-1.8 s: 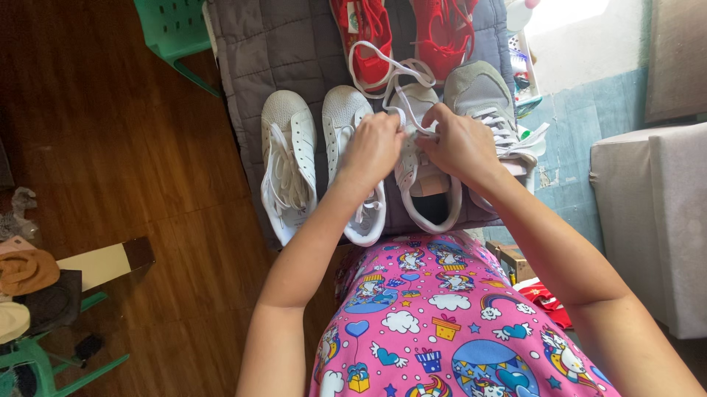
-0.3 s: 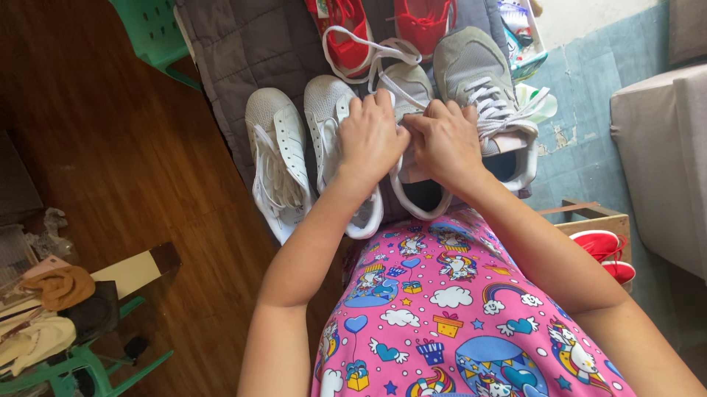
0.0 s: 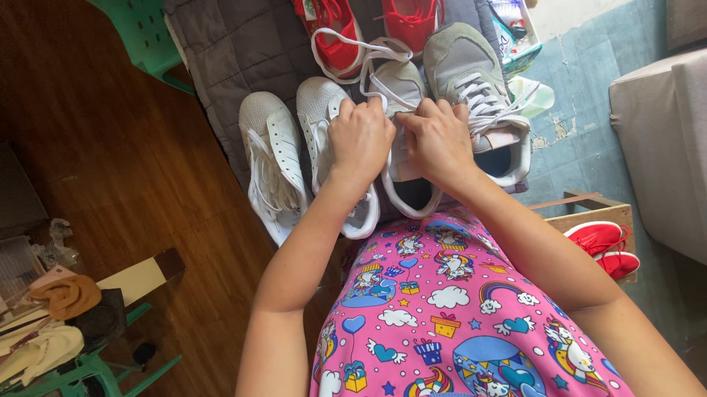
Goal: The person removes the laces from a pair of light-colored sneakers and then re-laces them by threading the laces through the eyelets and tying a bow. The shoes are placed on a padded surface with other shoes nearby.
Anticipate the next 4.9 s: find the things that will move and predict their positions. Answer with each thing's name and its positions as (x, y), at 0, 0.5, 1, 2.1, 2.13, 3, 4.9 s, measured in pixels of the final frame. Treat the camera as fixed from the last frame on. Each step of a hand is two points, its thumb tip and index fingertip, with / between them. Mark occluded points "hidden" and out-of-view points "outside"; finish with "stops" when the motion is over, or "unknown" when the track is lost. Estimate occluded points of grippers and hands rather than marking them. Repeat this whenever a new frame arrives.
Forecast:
gray sneaker: (405, 143) (402, 143) (398, 126) (400, 131) (399, 132) (396, 126) (384, 139)
white shoelace: (370, 66) (369, 70) (363, 64) (375, 89) (375, 89) (373, 87) (351, 88)
left hand: (387, 120)/(374, 113) (389, 124)/(379, 121) (385, 117)/(373, 116) (386, 122)/(376, 114) (385, 122)/(375, 113) (387, 122)/(375, 110) (289, 4)/(294, 39)
right hand: (396, 121)/(388, 111) (398, 123)/(386, 114) (394, 122)/(393, 116) (415, 163)/(416, 158) (421, 168)/(423, 163) (401, 132)/(404, 128) (488, 49)/(495, 40)

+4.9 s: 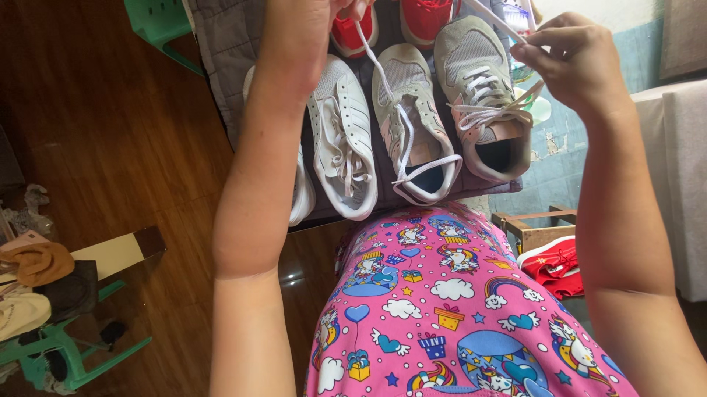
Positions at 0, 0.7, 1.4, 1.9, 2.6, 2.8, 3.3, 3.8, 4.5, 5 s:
gray sneaker: (412, 125) (419, 127) (423, 129) (421, 135) (433, 126) (431, 132) (419, 129) stops
white shoelace: (381, 72) (425, 66) (420, 64) (403, 68) (415, 67) (415, 71) (406, 161) (408, 120) (415, 103) (410, 114)
left hand: outside/(336, 10) (412, 109)/(409, 105) (415, 105)/(414, 100) (415, 111)/(418, 99) (418, 98)/(412, 83) (423, 129)/(422, 121) (298, 393)/outside (395, 89)/(388, 60) (401, 78)/(401, 83) (401, 52)/(408, 62)
right hand: (518, 51)/(525, 43) (424, 69)/(425, 55) (419, 81)/(424, 60) (417, 109)/(411, 68) (438, 85)/(430, 53) (436, 98)/(426, 60) (429, 101)/(423, 62) (424, 71)/(423, 69) (452, 54)/(448, 54) (435, 117)/(424, 100)

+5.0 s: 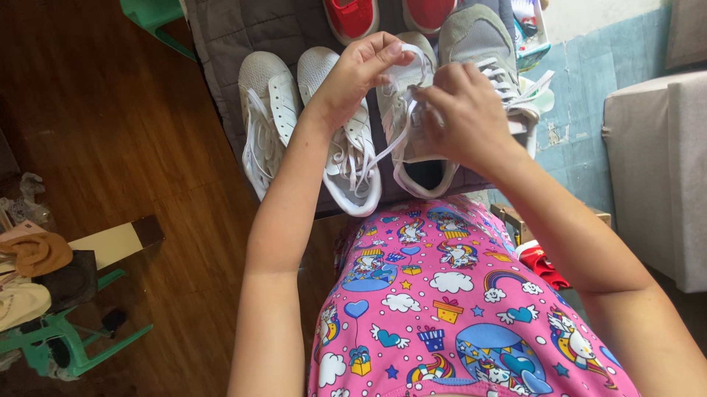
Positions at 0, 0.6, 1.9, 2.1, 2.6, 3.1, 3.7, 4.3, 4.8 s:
gray sneaker: (413, 119) (413, 119) (413, 119) (413, 119) (413, 119) (413, 119) (413, 119) (413, 119) (419, 133)
white shoelace: (407, 110) (422, 123) (429, 138) (434, 140) (424, 136) (505, 132) (526, 136) (483, 139) (464, 115)
left hand: (397, 46)/(405, 56) (410, 70)/(410, 80) (383, 171)/(412, 148) (393, 177)/(404, 163) (421, 152)/(414, 153) (380, 139)/(432, 119) (376, 124)/(399, 47) (375, 7)/outside (407, 87)/(397, 90)
right hand: (432, 113)/(421, 97) (436, 203)/(438, 198) (482, 144)/(473, 147) (482, 152)/(472, 152) (476, 158)/(471, 161) (636, 149)/(689, 102) (573, 134)/(616, 104) (502, 132)/(497, 107) (500, 140)/(487, 122)

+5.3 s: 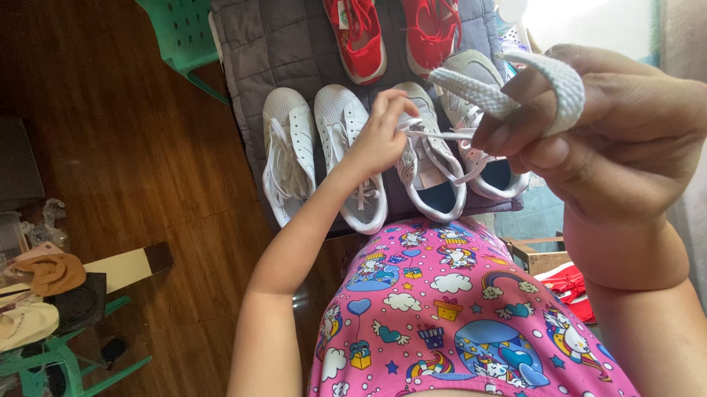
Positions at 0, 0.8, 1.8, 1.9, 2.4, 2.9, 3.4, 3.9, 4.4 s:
gray sneaker: (425, 153) (431, 223) (431, 223) (431, 223) (431, 223) (431, 223) (431, 223) (425, 150) (427, 154)
white shoelace: (458, 135) (450, 151) (442, 149) (442, 152) (518, 46) (602, 175) outside (511, 171) (461, 184)
left hand: (405, 132)/(410, 116) (456, 226)/(472, 216) (444, 180)/(441, 177) (434, 169)/(438, 160) (481, 110)/(493, 107) (463, 34)/outside (518, 90)/outside (419, 116)/(406, 116) (417, 124)/(403, 126)
right hand: (534, 149)/(518, 138) (461, 184)/(451, 166) (437, 147)/(437, 123) (429, 140)/(437, 113) unknown

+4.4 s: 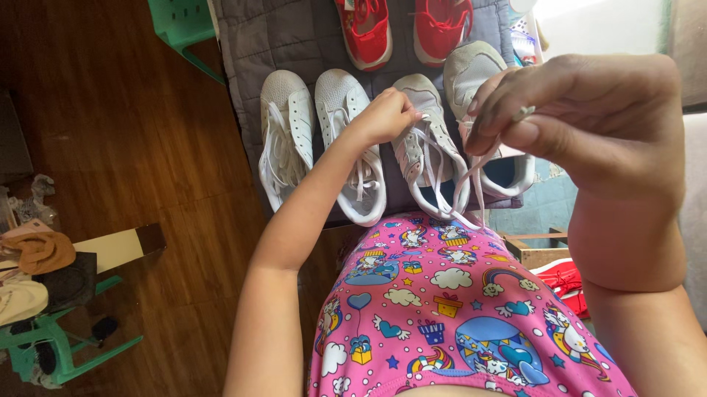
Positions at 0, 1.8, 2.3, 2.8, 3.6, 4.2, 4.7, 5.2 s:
gray sneaker: (429, 148) (417, 124) (425, 142) (428, 129) (423, 132) (423, 146) (420, 134) (420, 134)
white shoelace: (464, 182) (452, 114) (397, 147) (413, 138) (409, 138) (398, 123) (413, 189) (427, 196)
left hand: (420, 116)/(406, 118) (468, 158)/(488, 176) (409, 65)/(400, 66) (419, 77)/(418, 79) (413, 81)/(416, 87) (412, 125)/(440, 130) (428, 245)/(418, 229) (416, 170)/(408, 164)

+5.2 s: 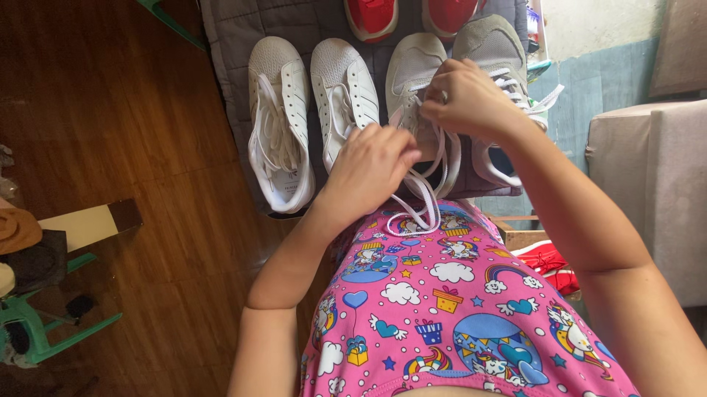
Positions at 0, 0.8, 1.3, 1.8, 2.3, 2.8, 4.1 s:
white shoelace: (425, 182) (464, 116) (412, 91) (416, 75) (416, 75) (432, 116) (433, 144)
left hand: (417, 157)/(408, 150) (482, 43)/(484, 74) unknown
right hand: (426, 108)/(433, 103) (543, 50)/(548, 46) (551, 89)/(542, 95) (522, 84)/(518, 85) (450, 82)/(454, 61) (438, 98)/(437, 81) (438, 147)/(437, 137)

